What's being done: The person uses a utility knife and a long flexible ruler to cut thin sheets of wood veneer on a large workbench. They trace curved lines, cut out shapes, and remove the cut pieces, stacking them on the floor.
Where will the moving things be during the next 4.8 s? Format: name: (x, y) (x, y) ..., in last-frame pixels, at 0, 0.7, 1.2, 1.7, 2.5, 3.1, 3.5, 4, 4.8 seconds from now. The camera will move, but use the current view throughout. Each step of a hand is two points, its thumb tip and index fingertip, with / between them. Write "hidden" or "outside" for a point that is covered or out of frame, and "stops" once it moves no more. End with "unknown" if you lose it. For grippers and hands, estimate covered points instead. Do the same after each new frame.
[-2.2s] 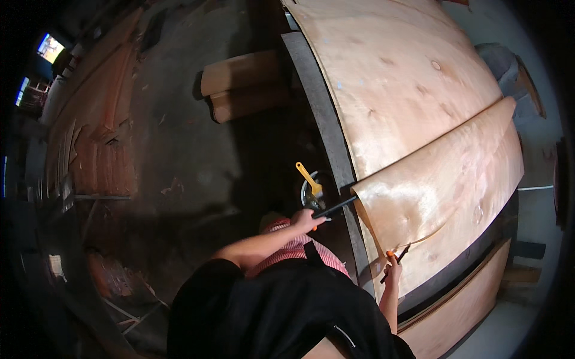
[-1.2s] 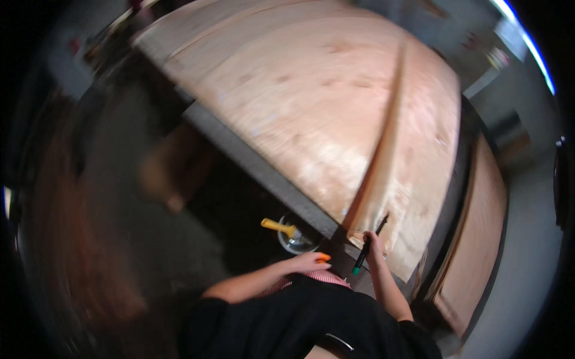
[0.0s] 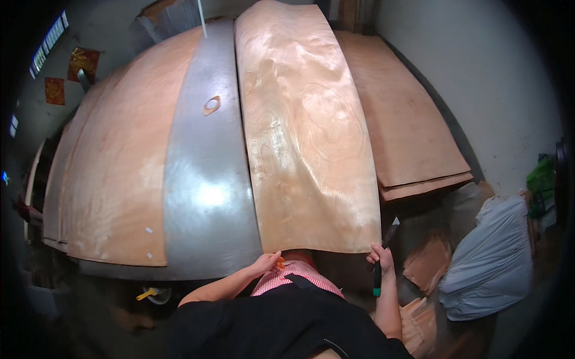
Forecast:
large folded veneer sheet: (307, 135) (349, 121) (352, 128) (336, 122) (334, 122) (321, 159) (317, 161) (323, 164) (319, 142)
long flexible black rod: (377, 276) (426, 237) (431, 239) (435, 233) (432, 233) (450, 227) (448, 228) (447, 231) (440, 235)
black utility knife: (391, 233) (435, 200) (437, 203) (439, 196) (432, 197) (446, 196) (444, 196) (443, 199) (435, 204)
left hand: (279, 251)/(283, 260) (295, 212)/(301, 223) (288, 225)/(292, 223) (285, 223)/(286, 223) (281, 229)/(283, 232) (274, 244)/(280, 240) (270, 243)/(271, 242) (283, 241)/(287, 241) (281, 252)/(282, 253)
right hand: (374, 243)/(375, 245) (422, 208)/(422, 207) (424, 212)/(424, 210) (427, 205)/(429, 209) (423, 203)/(427, 208) (437, 202)/(448, 196) (439, 203)/(446, 201) (439, 207)/(445, 206) (430, 213)/(438, 210)

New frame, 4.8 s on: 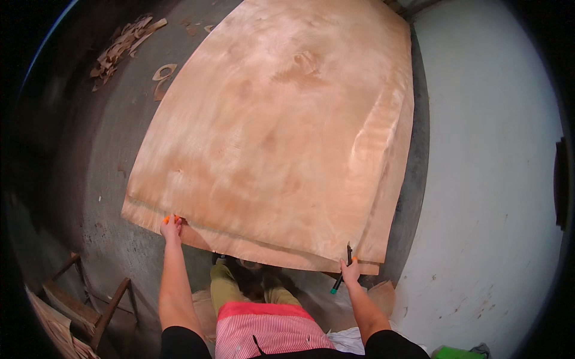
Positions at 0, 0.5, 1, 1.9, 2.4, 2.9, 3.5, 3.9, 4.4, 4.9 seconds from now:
large folded veneer sheet: (283, 121) (316, 128) (349, 134) outside stops
long flexible black rod: (338, 284) (344, 284) (380, 260) (381, 201) (363, 139) (204, 32) (119, 11) outside hidden hidden
black utility knife: (349, 255) hidden hidden hidden hidden hidden (61, 125) (53, 58) hidden hidden
left hand: (171, 213)/(172, 215) (262, 252)/(259, 233) (284, 256)/(279, 242) (151, 270)/(146, 263) (126, 300)/(119, 286) (90, 281)/(86, 267) (24, 214)/(26, 207) unknown
right hand: (340, 260)/(349, 262) (337, 296)/(338, 300) (354, 330)/(356, 333) (325, 321)/(318, 324) (292, 327)/(287, 327) (206, 297)/(204, 305) (57, 131)/(60, 148) (50, 63)/(46, 79) unknown

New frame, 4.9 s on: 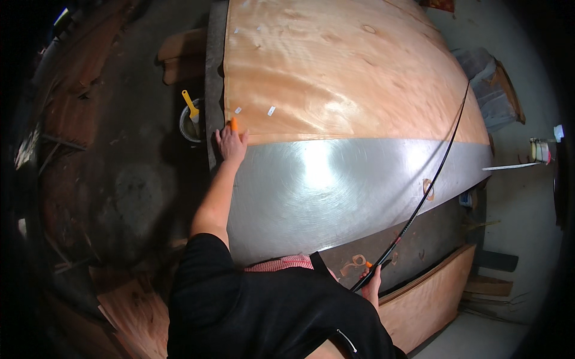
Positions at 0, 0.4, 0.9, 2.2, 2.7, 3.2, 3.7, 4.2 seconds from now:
long flexible black rod: (438, 175) (438, 176) (438, 175) (378, 94) stops
black utility knife: (385, 265) (385, 256) (385, 257) (376, 251) (416, 232) (435, 243) (439, 204) (466, 181)
large veneer sheet with knot hole: (346, 72) (346, 79) (349, 99) (358, 131) (373, 127) (373, 127) (401, 126) (412, 117)
small oval veneer ring: (429, 188) (429, 188) (429, 188) (429, 188) (429, 188) (449, 236) hidden hidden
left hand: (247, 131)/(231, 119) (235, 96)/(228, 97) (253, 170)/(259, 169) (305, 175)/(301, 154) (370, 240)/(380, 224) (402, 234)/(408, 224) (420, 215)/(415, 227) (409, 199)/(412, 201)
right hand: (382, 264)/(370, 266) (379, 258)/(368, 259) (383, 257)/(370, 257) (373, 256)/(366, 255) (415, 240)/(415, 236) (432, 243)/(432, 241) (437, 214)/(441, 206) (466, 178)/(462, 181)

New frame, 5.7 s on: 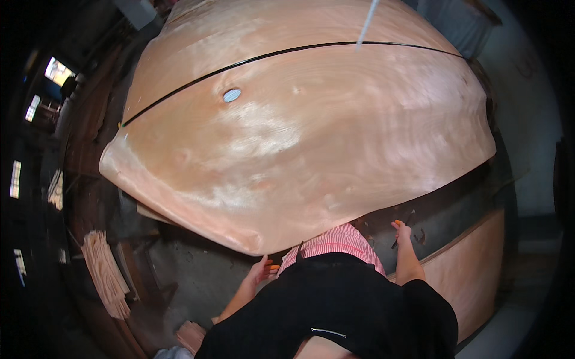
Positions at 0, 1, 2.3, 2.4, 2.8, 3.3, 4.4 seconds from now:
black utility knife: (404, 226) (306, 95) (321, 153) (317, 177) (337, 236) (248, 221) (146, 228)
large veneer sheet with knot hole: (305, 135) (259, 127) (253, 129) (249, 132) (241, 104) stops
left hand: (266, 256)/(274, 261) (202, 144)/(188, 139) (187, 228)/(173, 222) (189, 233)/(176, 228) (232, 276)/(224, 266) (189, 293)/(185, 291) (108, 282)/(107, 284)
right hand: (400, 219)/(397, 219) (316, 96)/(305, 83) (326, 155)/(315, 141) (324, 180)/(313, 166) (340, 241)/(338, 240) (247, 223)/(248, 224) (146, 228)/(147, 228)

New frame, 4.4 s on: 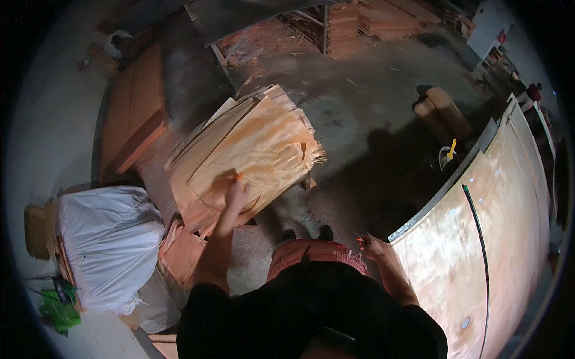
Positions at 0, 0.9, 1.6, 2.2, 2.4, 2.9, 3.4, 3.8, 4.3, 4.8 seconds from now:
black utility knife: (361, 241) (332, 295) (318, 350) outside outside outside (447, 357) (450, 356) (452, 322) (461, 334)
rectangular veneer piece with cutouts: (252, 157) (268, 171) (356, 243) (491, 288) (500, 306) (465, 327) (460, 328) (460, 324) (459, 325) (465, 323)
left hand: (251, 184)/(241, 174) (242, 160)/(241, 157) (348, 240)/(349, 230) (505, 297)/(508, 294) (496, 313)/(496, 312) (451, 336)/(454, 336) (454, 330)/(463, 319) (458, 318)/(465, 308) (457, 312)/(464, 307) (459, 318)/(466, 310)
right hand: (362, 242)/(360, 239) (330, 299)/(329, 295) (315, 349)/(317, 347) outside outside outside/(438, 358) (446, 355)/(443, 357) (448, 358)/(451, 354) (447, 331)/(450, 326) (465, 338)/(464, 336)

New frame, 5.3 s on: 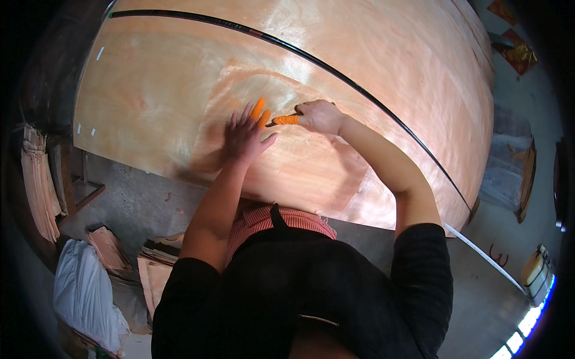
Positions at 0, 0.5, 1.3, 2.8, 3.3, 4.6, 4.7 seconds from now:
black utility knife: (282, 121) (326, 158) (365, 184) (333, 166) (348, 180) (353, 194) (353, 196)
rectangular veneer piece with cutouts: (283, 139) (288, 140) (291, 151) (321, 3) stops
oval veneer patch: hidden hidden (291, 140) (302, 142) (312, 168) (331, 169) (331, 170)
left hand: (274, 135)/(268, 113) (274, 133)/(268, 112) (270, 133)/(262, 108) (283, 152)/(293, 135) (281, 143)/(286, 127) (277, 133)/(278, 125) (279, 129)/(277, 123)
right hand: (308, 121)/(302, 119) (332, 174)/(334, 169) (365, 188)/(369, 177) (326, 171)/(326, 167) (336, 179)/(337, 179) (347, 188)/(347, 191) (346, 189)/(346, 193)

